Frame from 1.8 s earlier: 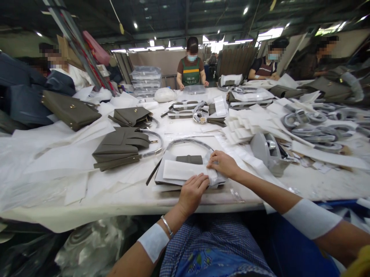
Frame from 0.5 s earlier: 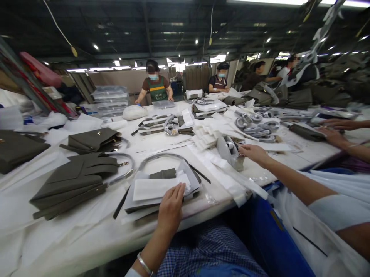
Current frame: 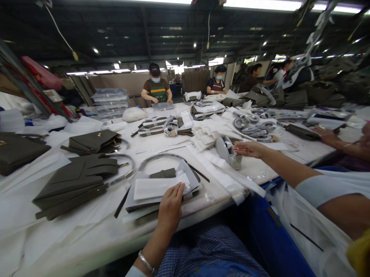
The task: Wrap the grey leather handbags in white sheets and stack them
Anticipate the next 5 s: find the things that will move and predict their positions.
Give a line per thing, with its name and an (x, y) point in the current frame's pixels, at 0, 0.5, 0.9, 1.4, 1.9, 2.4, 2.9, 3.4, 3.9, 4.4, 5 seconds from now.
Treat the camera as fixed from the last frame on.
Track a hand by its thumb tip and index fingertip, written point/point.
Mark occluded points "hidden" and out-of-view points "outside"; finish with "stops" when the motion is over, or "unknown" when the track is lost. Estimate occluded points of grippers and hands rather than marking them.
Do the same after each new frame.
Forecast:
grey leather handbag with white wrapping: (162, 185) (162, 184) (162, 184) (162, 184) (162, 184) (163, 184) (163, 185) (164, 185) (161, 183) (171, 178) (164, 174)
white foam strip: (184, 182) (184, 180) (184, 180) (185, 185) (185, 183) (185, 184) (186, 183) (186, 183) (184, 176) (190, 172) (177, 162)
left hand: (176, 198)/(184, 184) (176, 198)/(184, 184) (176, 198)/(184, 184) (178, 196)/(183, 184) (180, 195)/(185, 187) (180, 196)/(185, 185) (180, 197)/(185, 185) (180, 197)/(185, 185) (175, 200)/(179, 185) (161, 202)/(167, 188) (160, 203)/(158, 188)
right hand: (235, 144)/(235, 145) (239, 166)/(242, 167) (239, 175)/(238, 174) (185, 179)/(186, 181) (182, 179)/(181, 176) (179, 178)/(180, 170) (171, 164)/(173, 165) (175, 175)/(175, 173) (191, 194)/(180, 183) (193, 196)/(192, 191) (187, 189)/(184, 182)

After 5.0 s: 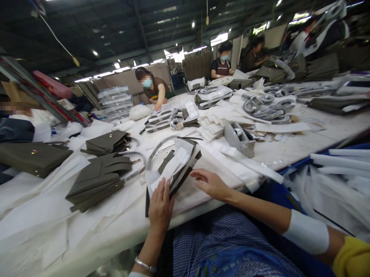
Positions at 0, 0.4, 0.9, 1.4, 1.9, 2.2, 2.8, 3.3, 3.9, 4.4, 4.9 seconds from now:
grey leather handbag with white wrapping: (173, 167) (174, 168) (173, 166) (169, 164) (168, 161) (177, 161) (184, 181) (187, 177) (191, 173) (190, 174) (188, 178)
white foam strip: (185, 155) (187, 155) (185, 152) (180, 149) (178, 145) (191, 146) hidden hidden (208, 166) (207, 165) hidden
white foam strip: (216, 155) (220, 153) (213, 163) (198, 170) (183, 186) (185, 197) (170, 176) (168, 173) (167, 181) (167, 181) (173, 178)
left hand: (172, 194)/(168, 181) (170, 193)/(171, 179) (169, 191)/(169, 177) (168, 189)/(164, 176) (164, 182)/(161, 169) (174, 186)/(175, 172) (193, 201)/(197, 191) (190, 201)/(195, 190) (190, 201)/(189, 192) (189, 202)/(183, 189) (184, 203)/(187, 190)
right hand: (196, 180)/(193, 173) (224, 159)/(220, 160) (213, 173)/(212, 175) (191, 182)/(192, 167) (175, 183)/(170, 181) (201, 194)/(191, 192) (163, 164)/(166, 161) (159, 161)/(161, 162) (187, 187)/(177, 191) (191, 207)/(185, 208) (174, 174)/(177, 175)

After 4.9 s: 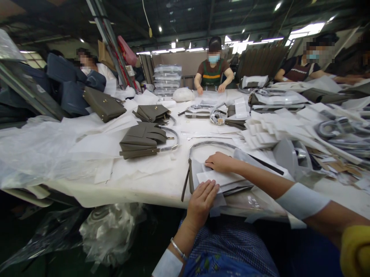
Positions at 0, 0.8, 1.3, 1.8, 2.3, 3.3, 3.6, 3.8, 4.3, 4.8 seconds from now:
grey leather handbag with white wrapping: (221, 175) (222, 174) (224, 168) (226, 168) (225, 168) (226, 169) (224, 169) stops
white foam strip: (202, 168) (203, 165) (214, 194) (213, 199) (213, 203) (219, 211) (213, 188) (211, 181) (206, 174) (203, 174)
left hand: (211, 195)/(219, 186) (209, 194)/(220, 186) (205, 186)/(215, 178) (207, 191)/(216, 177) (208, 186)/(217, 179) (207, 187)/(217, 180) (207, 187)/(214, 180) (207, 187)/(212, 183) (205, 186)/(211, 179) (202, 185)/(209, 174)
right hand: (205, 165)/(206, 167) (210, 164)/(207, 165) (225, 196)/(218, 189) (220, 193)/(216, 193) (225, 202)/(215, 200) (229, 217)/(217, 217) (227, 192)/(217, 192) (218, 177)/(213, 177) (208, 171)/(209, 172) (228, 166)/(227, 164)

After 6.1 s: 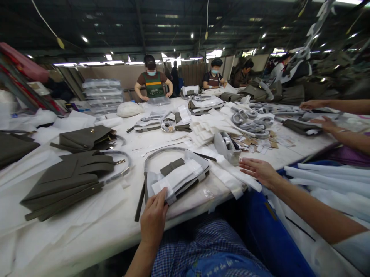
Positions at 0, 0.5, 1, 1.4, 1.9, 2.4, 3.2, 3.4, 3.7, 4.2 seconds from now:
grey leather handbag with white wrapping: (177, 175) (177, 175) (172, 176) (174, 178) (175, 177) (174, 176) (176, 178) (175, 176) (178, 175) (165, 164)
white foam strip: (195, 168) (195, 168) (194, 170) (194, 172) (193, 172) (192, 171) (196, 170) (197, 170) (198, 169) (186, 155)
white foam strip: (162, 188) (164, 188) (164, 189) (162, 191) (161, 191) (162, 189) (164, 189) (163, 187) (165, 189) (153, 184)
left hand: (163, 202)/(166, 188) (163, 202)/(165, 189) (164, 203)/(165, 189) (163, 202)/(164, 189) (167, 201)/(168, 190) (168, 201)/(167, 190) (165, 203)/(168, 190) (164, 205)/(169, 191) (150, 196)/(146, 186) (140, 182)/(123, 174)
right hand: (241, 159)/(242, 161) (247, 166)/(244, 165) (178, 187)/(180, 187) (167, 188)/(166, 189) (165, 187)/(164, 184) (162, 185)/(160, 174) (155, 177)/(161, 177) (156, 169)/(160, 172) (185, 154)/(187, 151) (187, 142)/(185, 136)

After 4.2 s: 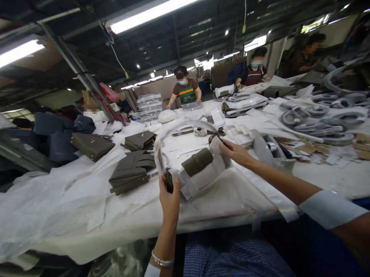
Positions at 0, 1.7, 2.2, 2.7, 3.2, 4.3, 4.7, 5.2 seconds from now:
brown hang tag with string: hidden (314, 158) (317, 157) (326, 138) (288, 150) (269, 157) (266, 156) (263, 155)
right hand: (220, 147)/(218, 140) (310, 142)/(312, 139) (313, 136)/(314, 136) (321, 123)/(320, 126) (284, 127)/(279, 134) (263, 142)/(263, 147) (275, 136)/(266, 140) (273, 148)/(266, 151)

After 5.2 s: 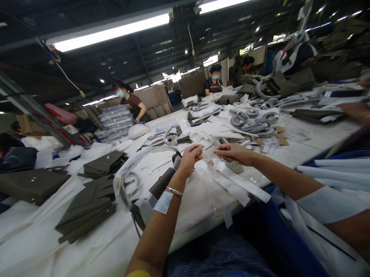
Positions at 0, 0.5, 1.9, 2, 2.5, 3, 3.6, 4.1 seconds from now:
brown hang tag with string: (212, 159) (214, 161) (218, 164) (217, 165) (208, 187) (183, 200) (179, 195) (174, 200)
left hand: (203, 147)/(204, 148) (209, 157)/(208, 151) (203, 159)/(206, 163) (201, 160)/(204, 163) (189, 163)/(189, 172) (182, 168)/(178, 181) (168, 173)/(173, 181) (132, 193)/(139, 188)
right hand: (216, 153)/(214, 155) (211, 151)/(210, 155) (218, 166)/(215, 165) (218, 166)/(217, 169) (211, 188)/(211, 189) (204, 188)/(200, 193) (175, 200)/(171, 187) (165, 197)/(161, 199)

